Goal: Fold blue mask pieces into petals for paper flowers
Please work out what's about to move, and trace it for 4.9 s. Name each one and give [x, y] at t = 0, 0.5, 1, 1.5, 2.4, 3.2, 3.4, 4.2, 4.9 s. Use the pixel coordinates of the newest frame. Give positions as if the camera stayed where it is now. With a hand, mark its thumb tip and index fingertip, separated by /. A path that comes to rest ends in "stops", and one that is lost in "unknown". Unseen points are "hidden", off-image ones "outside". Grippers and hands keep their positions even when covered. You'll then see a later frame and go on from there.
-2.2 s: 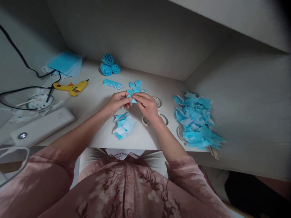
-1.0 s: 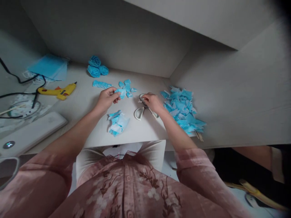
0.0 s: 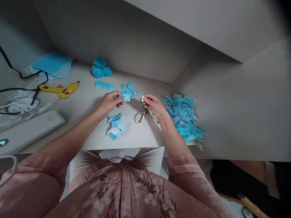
short white strip of double-sided tape: [143, 99] [132, 97] [134, 96] [128, 96] [129, 100] [130, 101] [129, 101] [129, 103] [128, 99]
left hand: [126, 97]/[123, 98] [126, 98]/[123, 99] [126, 97]/[123, 99] [125, 97]/[123, 99] [129, 101]/[125, 102] [130, 102]/[125, 104] [130, 103]/[124, 104] [130, 103]/[123, 104] [127, 101]/[122, 102]
right hand: [144, 98]/[144, 99] [133, 95]/[134, 98] [134, 94]/[134, 99] [128, 95]/[128, 98] [131, 96]/[132, 90] [130, 100]/[128, 91] [128, 100]/[127, 90] [130, 100]/[127, 92] [132, 95]/[130, 89]

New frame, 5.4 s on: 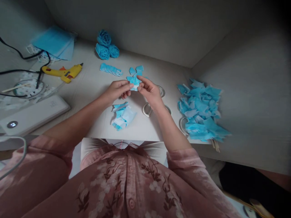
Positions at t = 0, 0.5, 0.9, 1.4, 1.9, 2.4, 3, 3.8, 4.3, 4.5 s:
left hand: [135, 86]/[130, 90] [134, 93]/[127, 93] [133, 86]/[130, 88] [131, 86]/[128, 88] [132, 89]/[127, 89] [132, 88]/[126, 88] [133, 87]/[127, 90] [134, 88]/[130, 90] [134, 89]/[128, 91] [131, 86]/[127, 90]
right hand: [136, 86]/[135, 77] [134, 87]/[134, 77] [136, 86]/[136, 75] [136, 86]/[136, 75] [136, 86]/[136, 74] [135, 88]/[134, 90] [135, 89]/[133, 90] [134, 86]/[136, 76] stops

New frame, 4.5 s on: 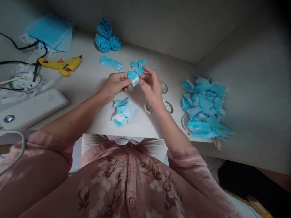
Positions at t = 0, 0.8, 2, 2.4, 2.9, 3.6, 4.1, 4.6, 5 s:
right hand: [139, 80]/[139, 70] [136, 83]/[135, 86] [138, 82]/[135, 85] [137, 83]/[136, 86] [137, 83]/[136, 87] [138, 83]/[136, 87] [136, 84]/[137, 89] [138, 82]/[138, 87] [134, 83]/[135, 82]

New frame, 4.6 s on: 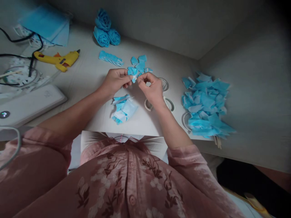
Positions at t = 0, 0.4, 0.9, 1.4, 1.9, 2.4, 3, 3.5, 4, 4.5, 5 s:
small blue and white mask piece: [133, 74] [132, 73] [135, 75] [136, 73] [136, 73] [135, 73] [143, 69] [135, 76] [134, 73] stops
short white strip of double-sided tape: [135, 78] [139, 76] [144, 73] [144, 73] [142, 73] [145, 74] [153, 67] [140, 71] [137, 65] stops
left hand: [133, 77]/[129, 81] [133, 77]/[129, 81] [133, 78]/[129, 80] [135, 71]/[130, 79] [136, 76]/[132, 77] [132, 75]/[129, 77] [138, 77]/[137, 76] [134, 77]/[130, 83] [132, 74]/[131, 80] [138, 77]/[134, 79] [136, 78]/[131, 80]
right hand: [138, 78]/[138, 83] [134, 79]/[135, 78] [145, 72]/[144, 76] [147, 71]/[146, 77] [145, 72]/[143, 74] [154, 65]/[150, 60] [148, 71]/[148, 63] [141, 77]/[140, 63] [135, 81]/[136, 77] [137, 76]/[139, 79] [138, 76]/[138, 68]

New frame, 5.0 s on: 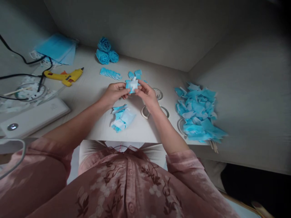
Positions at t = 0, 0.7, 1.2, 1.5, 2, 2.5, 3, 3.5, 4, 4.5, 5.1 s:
small blue and white mask piece: [132, 86] [132, 87] [132, 88] [132, 91] [133, 92] [132, 93] [134, 91] [134, 91] [133, 92] [134, 90] [133, 89]
short white strip of double-sided tape: [135, 80] [136, 82] [135, 82] [136, 85] [140, 87] [138, 89] [141, 87] [141, 88] [139, 87] stops
left hand: [133, 90]/[129, 92] [128, 79]/[127, 88] [132, 85]/[128, 92] [132, 86]/[127, 92] [134, 84]/[130, 93] [134, 93]/[130, 96] [135, 91]/[132, 96] [135, 90]/[130, 98] [134, 88]/[128, 96] [134, 84]/[127, 95] [134, 83]/[129, 93]
right hand: [134, 89]/[134, 81] [133, 90]/[133, 87] [133, 90]/[133, 88] [136, 85]/[134, 88] [135, 87]/[136, 91] [133, 89]/[133, 90] [137, 87]/[137, 88] [136, 87]/[136, 89] [136, 87]/[135, 90] [132, 90]/[134, 85] [132, 90]/[133, 83]

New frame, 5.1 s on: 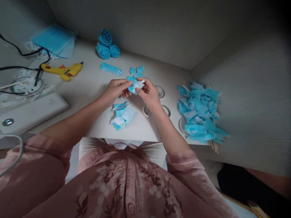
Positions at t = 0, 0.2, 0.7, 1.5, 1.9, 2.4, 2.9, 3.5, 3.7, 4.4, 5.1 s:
short white strip of double-sided tape: [142, 82] [142, 82] [141, 81] [142, 82] [139, 86] [139, 82] [138, 79] [144, 73] [147, 71] [155, 64] [145, 65]
left hand: [136, 80]/[130, 90] [135, 82]/[130, 90] [134, 84]/[130, 91] [136, 89]/[132, 91] [133, 88]/[130, 91] [133, 85]/[129, 89] [131, 84]/[128, 88] [133, 86]/[129, 90] [133, 85]/[130, 89] [135, 85]/[129, 89] [138, 89]/[131, 92]
right hand: [134, 87]/[135, 80] [134, 87]/[135, 79] [137, 84]/[136, 78] [135, 85]/[137, 76] [135, 87]/[134, 85] [144, 81]/[142, 75] [136, 87]/[136, 88] [135, 88]/[134, 90] [137, 87]/[136, 91] [147, 79]/[150, 68] [138, 88]/[142, 69]

